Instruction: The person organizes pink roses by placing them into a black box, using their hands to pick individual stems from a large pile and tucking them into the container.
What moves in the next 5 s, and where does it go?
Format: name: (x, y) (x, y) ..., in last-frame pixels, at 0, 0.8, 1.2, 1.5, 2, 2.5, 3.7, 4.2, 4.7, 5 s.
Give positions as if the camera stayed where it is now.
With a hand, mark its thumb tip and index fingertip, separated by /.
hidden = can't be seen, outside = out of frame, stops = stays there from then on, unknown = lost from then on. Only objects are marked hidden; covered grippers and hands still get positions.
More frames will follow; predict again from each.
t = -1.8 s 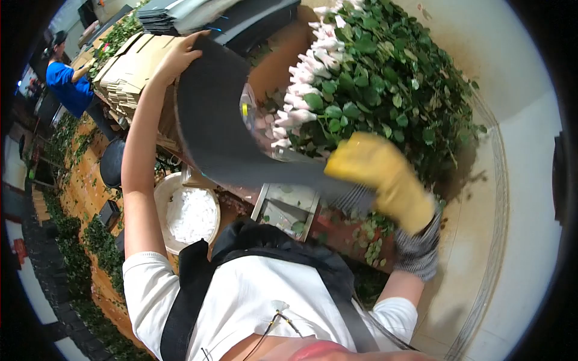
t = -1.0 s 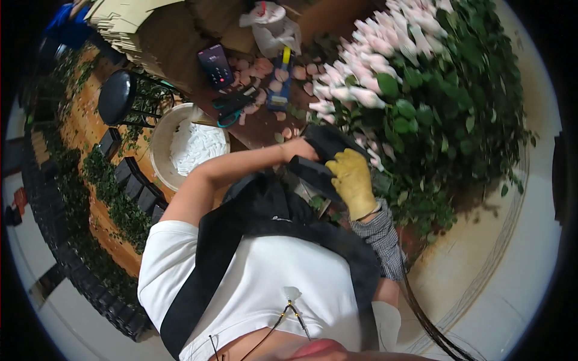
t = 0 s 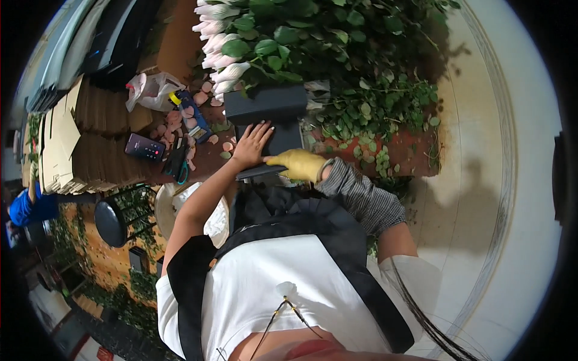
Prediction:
small brown cardboard piece: hidden hidden hidden hidden hidden (236, 162) (270, 143) (263, 141) (257, 140) (257, 137)
left hand: (272, 158)/(271, 128) (200, 136)/(198, 135) (154, 109)/(146, 104) (154, 109)/(151, 105) (126, 112)/(126, 111) (216, 162)/(225, 166) (268, 150)/(264, 148) (256, 142)/(251, 144) (264, 150)/(260, 152) (267, 163)/(262, 150)
right hand: (281, 177)/(272, 162) (292, 153)/(274, 122) (295, 156)/(276, 124) (293, 158)/(275, 126) (290, 155)/(272, 126) (292, 156)/(272, 125) (293, 155)/(274, 126) (289, 152)/(276, 128) (275, 150)/(257, 130) (281, 170)/(271, 155)

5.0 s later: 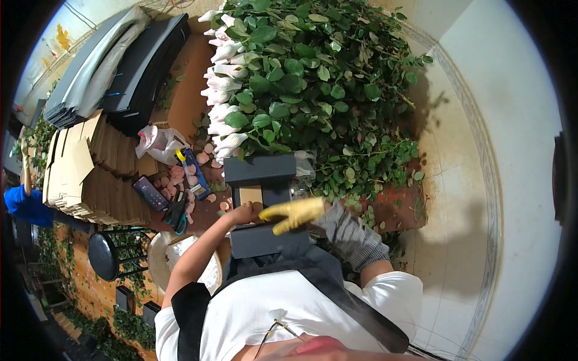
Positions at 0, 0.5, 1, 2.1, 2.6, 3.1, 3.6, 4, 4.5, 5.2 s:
black corrugated wrapping sheet: (271, 204) (268, 203) (263, 195) stops
pink rose stem: hidden hidden hidden hidden (256, 74) (256, 219) (255, 220) (262, 215) hidden hidden
pink rose stem: hidden hidden hidden hidden hidden (352, 20) (358, 14) (248, 156) (254, 212) hidden
right hand: (272, 229)/(263, 216) (278, 239)/(270, 229) (308, 22)/(306, 16) (416, 19)/(419, 7) (410, 86)/(397, 61) (321, 217)/(316, 203) (380, 123)/(387, 119) (380, 184)/(372, 171) (341, 210)/(334, 203) (332, 37)/(331, 26)

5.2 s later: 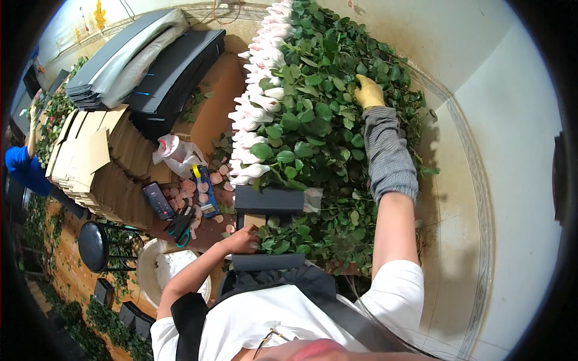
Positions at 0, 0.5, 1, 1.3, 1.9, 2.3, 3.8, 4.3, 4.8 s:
pink rose stem: hidden (346, 58) (409, 115) (478, 169) hidden hidden hidden hidden hidden
pink rose stem: hidden hidden hidden hidden (377, 81) (396, 58) (259, 228) (256, 227) hidden
pink rose stem: hidden hidden hidden hidden hidden hidden hidden (341, 28) (285, 185)
left hand: (254, 251)/(259, 242) (256, 249)/(257, 243) (254, 248)/(256, 240) (254, 249)/(254, 242) (253, 249)/(254, 243) (255, 250)/(258, 243) (255, 243)/(256, 233) (261, 240)/(260, 231) (261, 240)/(258, 222)
right hand: (360, 84)/(361, 73) (426, 143)/(433, 128) (409, 160)/(419, 159) (456, 195)/(461, 193) (381, 212)/(395, 200) (390, 170)/(396, 158) (353, 137)/(350, 121) (375, 100)/(376, 95) (365, 202)/(363, 198)

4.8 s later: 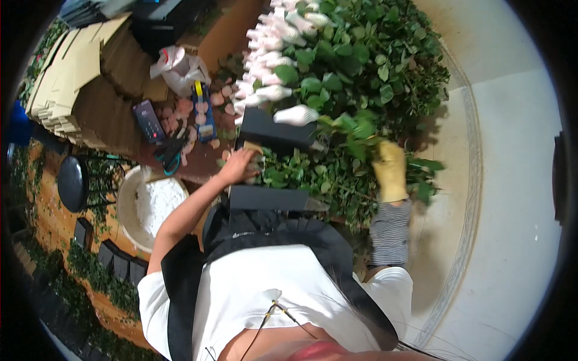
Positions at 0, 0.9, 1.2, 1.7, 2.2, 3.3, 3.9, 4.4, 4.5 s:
pink rose stem: (297, 116) (250, 149) (252, 150) (254, 149) (252, 150) stops
pink rose stem: hidden (299, 27) (292, 25) (471, 90) hidden hidden hidden hidden hidden
rose stem with small pink bud: hidden hidden hidden hidden hidden (351, 121) (339, 134) (346, 136) (346, 136)
left hand: (256, 172)/(256, 152) (251, 174)/(252, 154) (254, 173)/(254, 154) (254, 173)/(254, 154) (252, 172)/(253, 152) (251, 171)/(252, 152) (246, 172)/(248, 148) (212, 169)/(212, 172) (212, 171)/(211, 173)
right hand: (376, 152)/(376, 148) (367, 92)/(373, 74) (367, 53)/(370, 35) (464, 123)/(465, 118) (372, 220)/(381, 216) (431, 155)/(439, 147) (358, 147)/(361, 137) (379, 23)/(377, 9) (379, 30)/(375, 18)

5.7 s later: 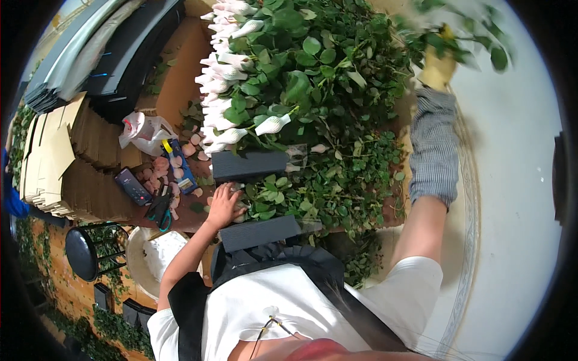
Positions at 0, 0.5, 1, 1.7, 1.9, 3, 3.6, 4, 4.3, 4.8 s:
black corrugated wrapping sheet: (256, 194) (256, 194) (256, 194) (256, 194) (256, 194) (253, 212) stops
pink rose stem: (237, 220) (237, 220) (237, 220) (237, 220) (237, 220) (237, 220) (246, 226) (242, 226) (248, 228) (236, 226)
pink rose stem: (443, 36) (381, 251) hidden hidden hidden hidden hidden hidden hidden hidden
pink rose stem: (272, 125) (272, 125) (280, 141) (226, 191) (230, 186) (233, 198) (240, 197) stops
white mesh bud sleeves: hidden hidden hidden hidden hidden hidden hidden hidden (247, 228) (214, 225)
left hand: (243, 209)/(239, 190) (244, 209)/(239, 190) (243, 208)/(239, 190) (244, 207)/(237, 189) (241, 209)/(238, 193) (244, 218)/(240, 203) (242, 231)/(236, 232) (202, 216)/(196, 223) (244, 224)/(234, 230) (218, 226)/(215, 225)
right hand: (415, 46)/(419, 46) (406, 221)/(412, 221) (335, 82)/(327, 73) (305, 190)/(295, 181) (295, 186)/(292, 182) (272, 245)/(264, 228) (263, 227)/(265, 224) (254, 222)/(262, 217) (263, 229)/(270, 222) (256, 220)/(260, 212)

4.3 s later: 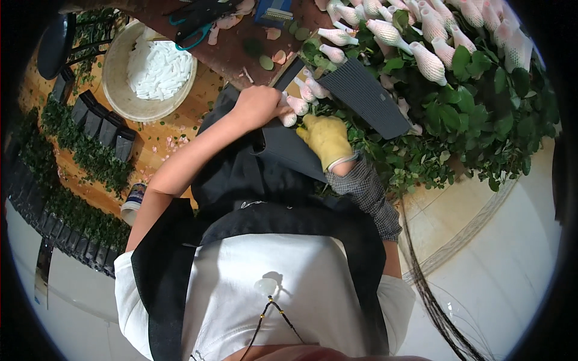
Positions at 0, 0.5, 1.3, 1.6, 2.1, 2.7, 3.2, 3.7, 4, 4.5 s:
pink rose stem: (299, 106) (299, 105) (296, 103) (297, 105) (297, 105) (297, 105) (295, 104) (293, 102) (329, 125) (373, 174)
pink rose stem: (307, 93) (307, 93) (307, 93) (313, 88) (309, 92) (321, 119) stops
pink rose stem: (319, 88) (319, 88) (319, 88) (319, 88) (319, 88) (324, 85) (328, 95) (337, 121) stops
white mesh bud sleeves: (286, 116) (256, 87) (238, 65) (308, 83) (267, 75) (251, 70) (314, 91) (143, 86) hidden hidden
left hand: (287, 110)/(269, 104) (258, 92)/(256, 87) (237, 60)/(235, 63) (303, 90)/(293, 79) (280, 75)/(270, 67) (267, 72)/(259, 68) (317, 93)/(314, 86) (153, 76)/(129, 75) (298, 121)/(303, 106) (366, 172)/(365, 166)
right hand: (297, 129)/(309, 127) (303, 118)/(314, 113) (306, 116)/(316, 111) (315, 107)/(322, 105) (317, 114)/(330, 103) (321, 103)/(329, 89) (329, 95)/(336, 90) (330, 105)/(334, 96) (342, 134)/(346, 116) (356, 162)/(370, 149)

